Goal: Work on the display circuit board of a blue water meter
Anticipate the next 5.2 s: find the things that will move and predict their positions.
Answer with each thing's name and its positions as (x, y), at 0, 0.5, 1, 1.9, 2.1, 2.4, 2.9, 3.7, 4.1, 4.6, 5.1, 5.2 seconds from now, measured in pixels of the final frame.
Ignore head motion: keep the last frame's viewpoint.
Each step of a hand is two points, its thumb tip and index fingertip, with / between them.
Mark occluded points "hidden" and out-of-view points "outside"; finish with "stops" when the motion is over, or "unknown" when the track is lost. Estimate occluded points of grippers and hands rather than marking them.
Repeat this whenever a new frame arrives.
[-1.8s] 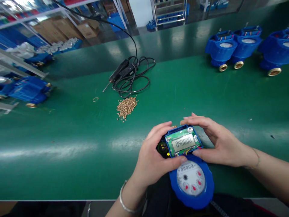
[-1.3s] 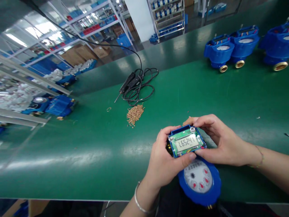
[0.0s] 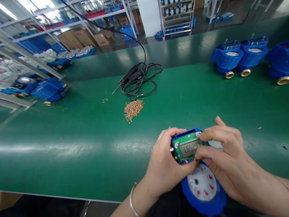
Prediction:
left hand: (196, 159)/(187, 134) (197, 159)/(187, 136) (197, 161)/(188, 135) (196, 161)/(187, 135) (199, 163)/(187, 136) (205, 168)/(188, 135) (198, 161)/(188, 135) stops
right hand: (213, 158)/(198, 157) (210, 159)/(198, 160) (202, 159)/(195, 137) (204, 161)/(194, 132) (205, 161)/(194, 135) (201, 158)/(193, 135) (207, 157)/(200, 156) (209, 156)/(205, 158) (212, 157)/(201, 156) (213, 157)/(202, 156) (210, 156)/(200, 157) (208, 155)/(200, 158)

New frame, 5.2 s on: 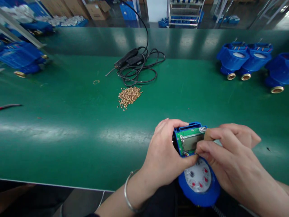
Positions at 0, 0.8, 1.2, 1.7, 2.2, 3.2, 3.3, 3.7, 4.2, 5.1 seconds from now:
blue water meter with exposed display board: (196, 161) (186, 155) (186, 156) (191, 158) (190, 156) (185, 158) (186, 157) (186, 158) (186, 157) (192, 156)
left hand: (195, 153)/(188, 129) (189, 146)/(168, 120) (192, 149)/(172, 122) (192, 158)/(177, 124) (186, 151)/(178, 124) (180, 151)/(170, 126) (180, 151)/(169, 126) (180, 153)/(171, 127) (184, 152)/(172, 128) (189, 151)/(178, 125)
right hand: (207, 150)/(198, 152) (183, 152)/(178, 115) (177, 145)/(176, 124) (182, 144)/(180, 127) (194, 148)/(193, 112) (189, 133)/(189, 142) (192, 132)/(193, 141) (193, 128)/(187, 124) (186, 131)/(185, 133) (213, 148)/(203, 134)

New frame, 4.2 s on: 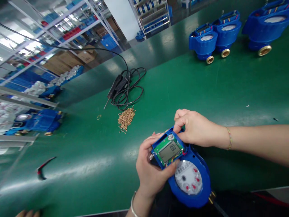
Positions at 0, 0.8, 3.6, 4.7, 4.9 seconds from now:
left hand: (178, 159)/(160, 140) (183, 156)/(165, 136) (188, 168)/(171, 140) (178, 155)/(161, 134) (176, 155)/(160, 134)
right hand: (178, 136)/(176, 139) (200, 148)/(190, 136) (192, 154)/(196, 155) (177, 150)/(192, 151) (179, 156)/(190, 151)

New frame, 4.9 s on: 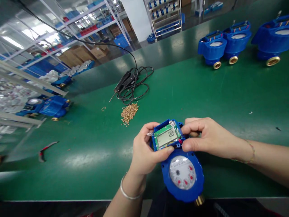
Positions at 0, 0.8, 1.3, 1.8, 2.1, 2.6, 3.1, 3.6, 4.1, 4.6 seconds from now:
left hand: (174, 149)/(160, 128) (175, 150)/(162, 127) (178, 153)/(166, 129) (176, 153)/(165, 130) (175, 153)/(164, 131) (173, 152)/(163, 131) (179, 151)/(168, 129) stops
right hand: (177, 147)/(188, 147) (183, 130)/(187, 135) (185, 131)/(188, 135) (187, 137)/(185, 125) (186, 139)/(175, 125) (184, 140)/(177, 139) (192, 132)/(183, 136) (195, 140)/(184, 134) (195, 146)/(189, 143) (189, 140)/(187, 145)

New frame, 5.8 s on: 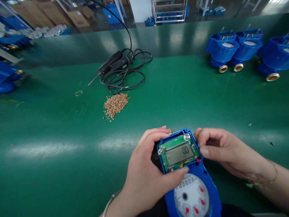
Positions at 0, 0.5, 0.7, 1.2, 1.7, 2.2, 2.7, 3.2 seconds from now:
left hand: (182, 165)/(171, 138) (183, 164)/(171, 138) (183, 163)/(173, 138) (186, 165)/(173, 139) (189, 166)/(172, 138) (195, 183)/(170, 138) (174, 157)/(175, 141) (181, 161)/(175, 139)
right hand: (199, 152)/(204, 155) (198, 152)/(189, 133) (200, 151)/(187, 128) (201, 152)/(185, 128) (197, 163)/(183, 127) (195, 165)/(177, 132) (196, 164)/(181, 131) (201, 167)/(187, 134)

